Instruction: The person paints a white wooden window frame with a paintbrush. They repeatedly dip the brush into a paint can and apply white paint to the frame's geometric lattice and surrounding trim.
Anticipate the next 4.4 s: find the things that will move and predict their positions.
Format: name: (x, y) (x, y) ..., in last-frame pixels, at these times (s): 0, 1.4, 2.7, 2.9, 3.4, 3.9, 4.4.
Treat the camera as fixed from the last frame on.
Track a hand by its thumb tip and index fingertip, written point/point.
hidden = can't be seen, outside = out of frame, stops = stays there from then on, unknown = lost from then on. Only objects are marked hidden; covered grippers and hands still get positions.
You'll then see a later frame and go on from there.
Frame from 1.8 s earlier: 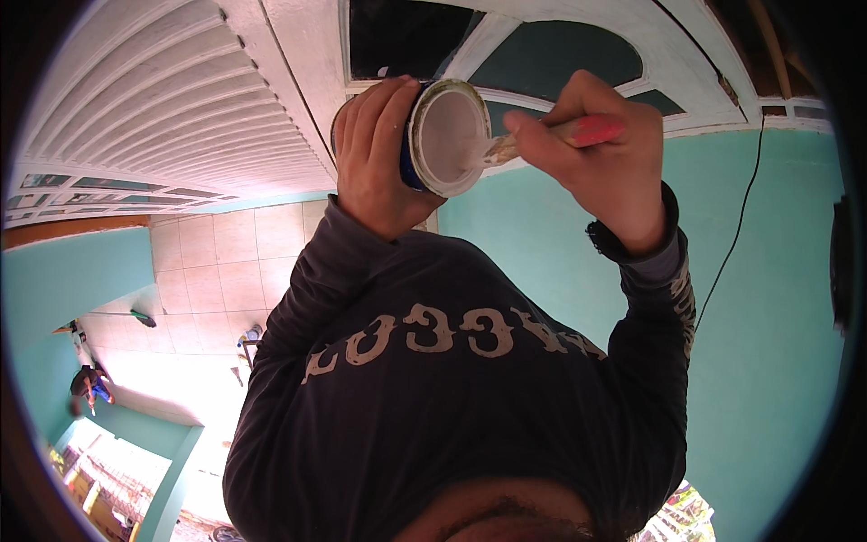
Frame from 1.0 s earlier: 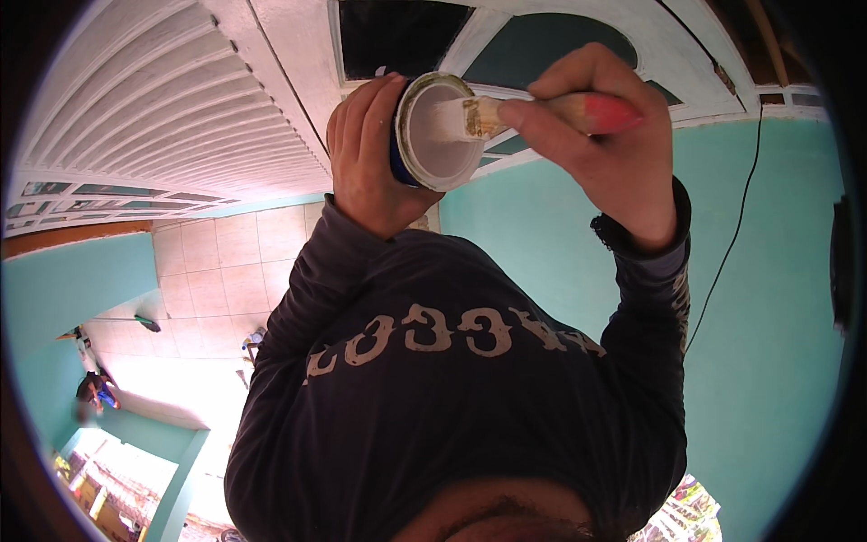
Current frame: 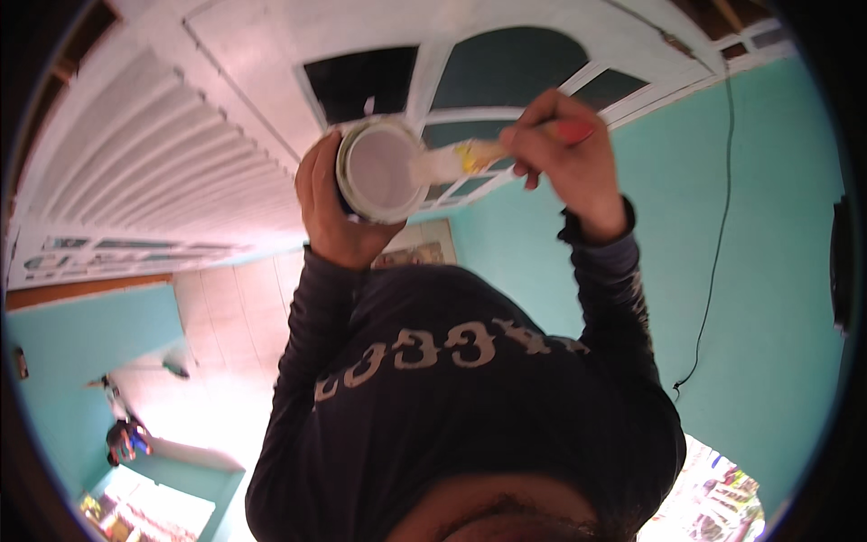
blue can of white paint: (381, 169) (373, 110) (389, 102) stops
paintbrush with red-tipped handle: (501, 148) (755, 110) (787, 72) hidden hidden hidden hidden
left hand: (395, 203)/(339, 133) (408, 171)/(321, 46) (412, 157)/(372, 51) (413, 157)/(370, 54) (413, 157)/(373, 55) stops
right hand: (502, 136)/(513, 132) (751, 111)/(752, 113) unknown

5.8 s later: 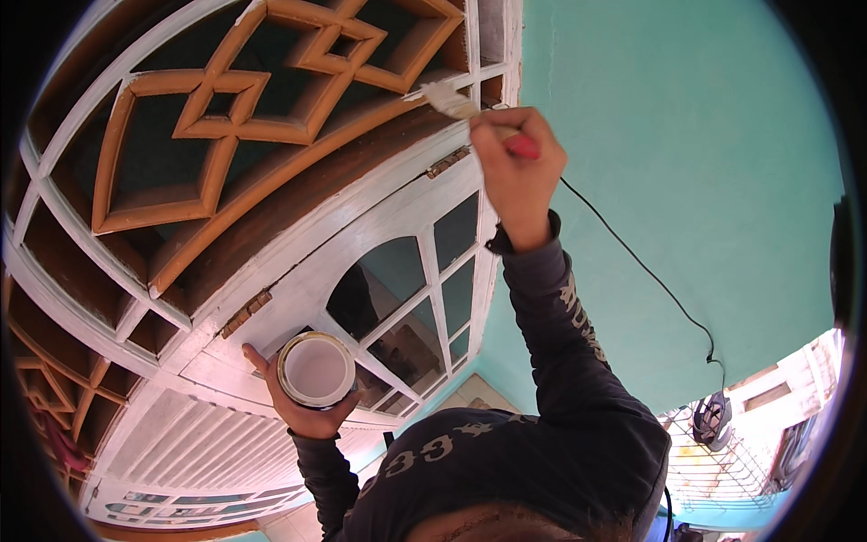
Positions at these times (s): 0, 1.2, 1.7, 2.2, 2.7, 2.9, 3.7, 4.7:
paintbrush with red-tipped handle: (480, 121) (444, 133) (444, 141) (387, 165) (419, 120) (435, 109) (391, 88) (478, 100)
right hand: (477, 128)/(485, 124) (450, 139)/(457, 127) (425, 158)/(438, 151) (395, 168)/(401, 157) (451, 107)/(450, 111) (454, 102)/(453, 105) (377, 75)/(392, 74) (477, 93)/(490, 95)

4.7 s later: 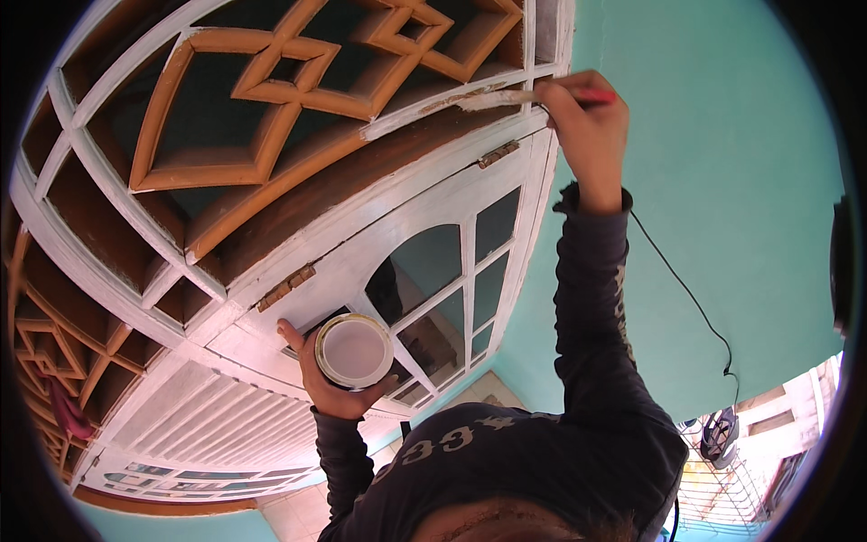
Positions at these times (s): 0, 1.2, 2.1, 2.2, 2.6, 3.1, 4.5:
blue can of white paint: (355, 352) (345, 404) (357, 403) (362, 403) (368, 401) (369, 400) (361, 404)
paintbrush with red-tipped handle: (535, 98) (360, 406) (371, 379) (371, 384) (383, 379) (371, 380) (361, 377)
left hand: (388, 377)/(337, 327) (376, 403)/(307, 388) (380, 405)/(316, 393) (383, 403)/(318, 391) (389, 402)/(325, 389) (390, 402)/(326, 390) (383, 408)/(322, 397)
right hand: (535, 91)/(545, 94) (361, 408)/(355, 409) (384, 377)/(371, 382) (386, 380)/(374, 385) (390, 376)/(383, 376) (369, 389)/(367, 378) (345, 382)/(365, 365)

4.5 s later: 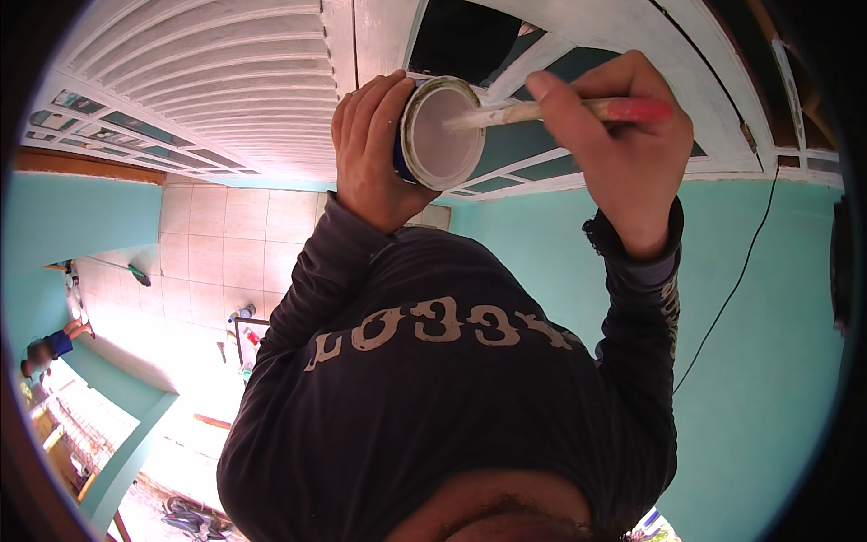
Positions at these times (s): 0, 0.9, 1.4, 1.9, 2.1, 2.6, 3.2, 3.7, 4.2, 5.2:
blue can of white paint: (440, 133) (431, 128) (437, 95) (455, 63) (469, 56) (474, 55) (463, 50) (471, 50) (467, 50) (455, 51)
paintbrush with red-tipped handle: (549, 111) (529, 156) (598, 150) (785, 202) (781, 160) (790, 205) (770, 154) (769, 151) (767, 139) (757, 117)
left hand: (447, 160)/(415, 81) (438, 159)/(394, 70) (459, 151)/(416, 45) (458, 128)/outside (463, 124)/outside (479, 121)/outside (460, 111)/outside (482, 119)/(466, 1) (470, 114)/(470, 5) (459, 115)/outside
right hand: (526, 93)/(568, 106) (508, 147)/(540, 146) (631, 165)/(617, 151) (779, 204)/(781, 204) (767, 156)/(784, 168) (789, 214)/(789, 208) (767, 172)/(773, 163) (751, 149)/(770, 163) (751, 145)/(770, 158) (735, 102)/(750, 120)

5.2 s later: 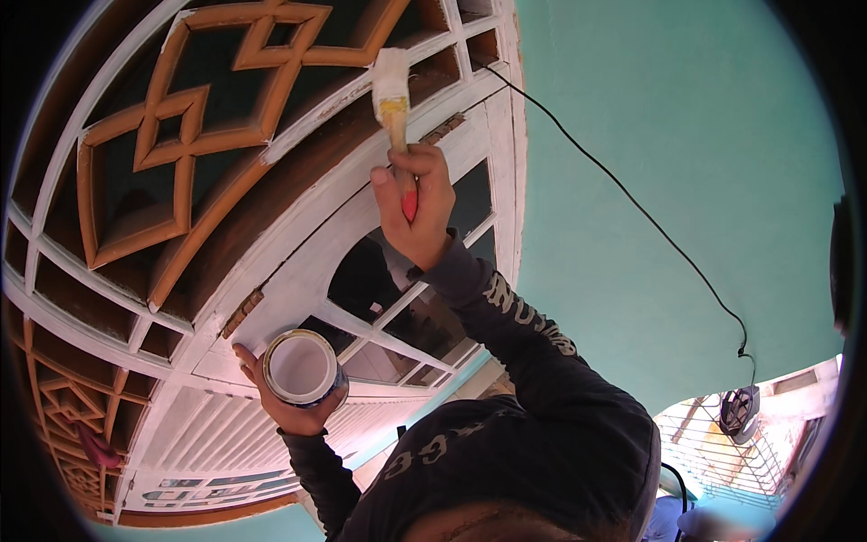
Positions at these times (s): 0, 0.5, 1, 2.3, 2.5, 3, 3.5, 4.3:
paintbrush with red-tipped handle: (398, 135) (405, 158) (432, 149) (420, 145) (486, 119) (480, 114) (511, 90) (518, 87)
left hand: (341, 389)/(276, 344) (340, 389)/(261, 343) (342, 389)/(277, 344) (339, 387)/(261, 339) (336, 388)/(246, 341) (335, 386)/(259, 342) (332, 381)/(240, 343) (335, 382)/(244, 342)
right hand: (378, 172)/(398, 152) (420, 178)/(419, 169) (422, 183)/(428, 173) (429, 173)/(431, 166) (480, 140)/(482, 137) (485, 128)/(486, 122) (523, 100)/(520, 95) (528, 100)/(522, 93)

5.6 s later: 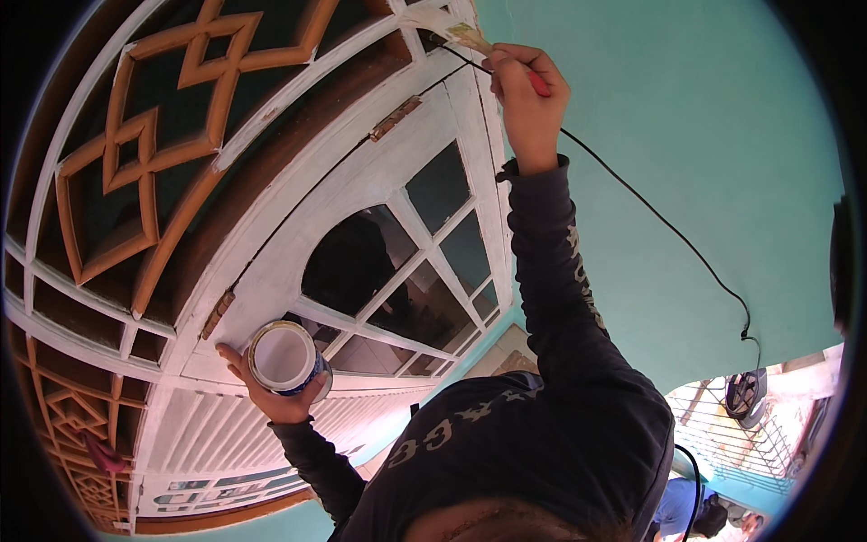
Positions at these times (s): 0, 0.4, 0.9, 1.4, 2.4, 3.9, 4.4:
paintbrush with red-tipped handle: (484, 47) (418, 109) (319, 173) (359, 158) (292, 186) (337, 194) (323, 187)
left hand: (320, 375)/(247, 340) (325, 374)/(254, 339) (327, 379)/(244, 339) (326, 384)/(257, 342) (327, 394)/(264, 342) (326, 393)/(269, 346) (329, 393)/(272, 345)
right hand: (496, 60)/(489, 56) (409, 133)/(421, 122) (339, 198)/(341, 182) (354, 186)/(351, 172) (295, 228)/(282, 219) (336, 214)/(354, 201) (319, 214)/(336, 199)

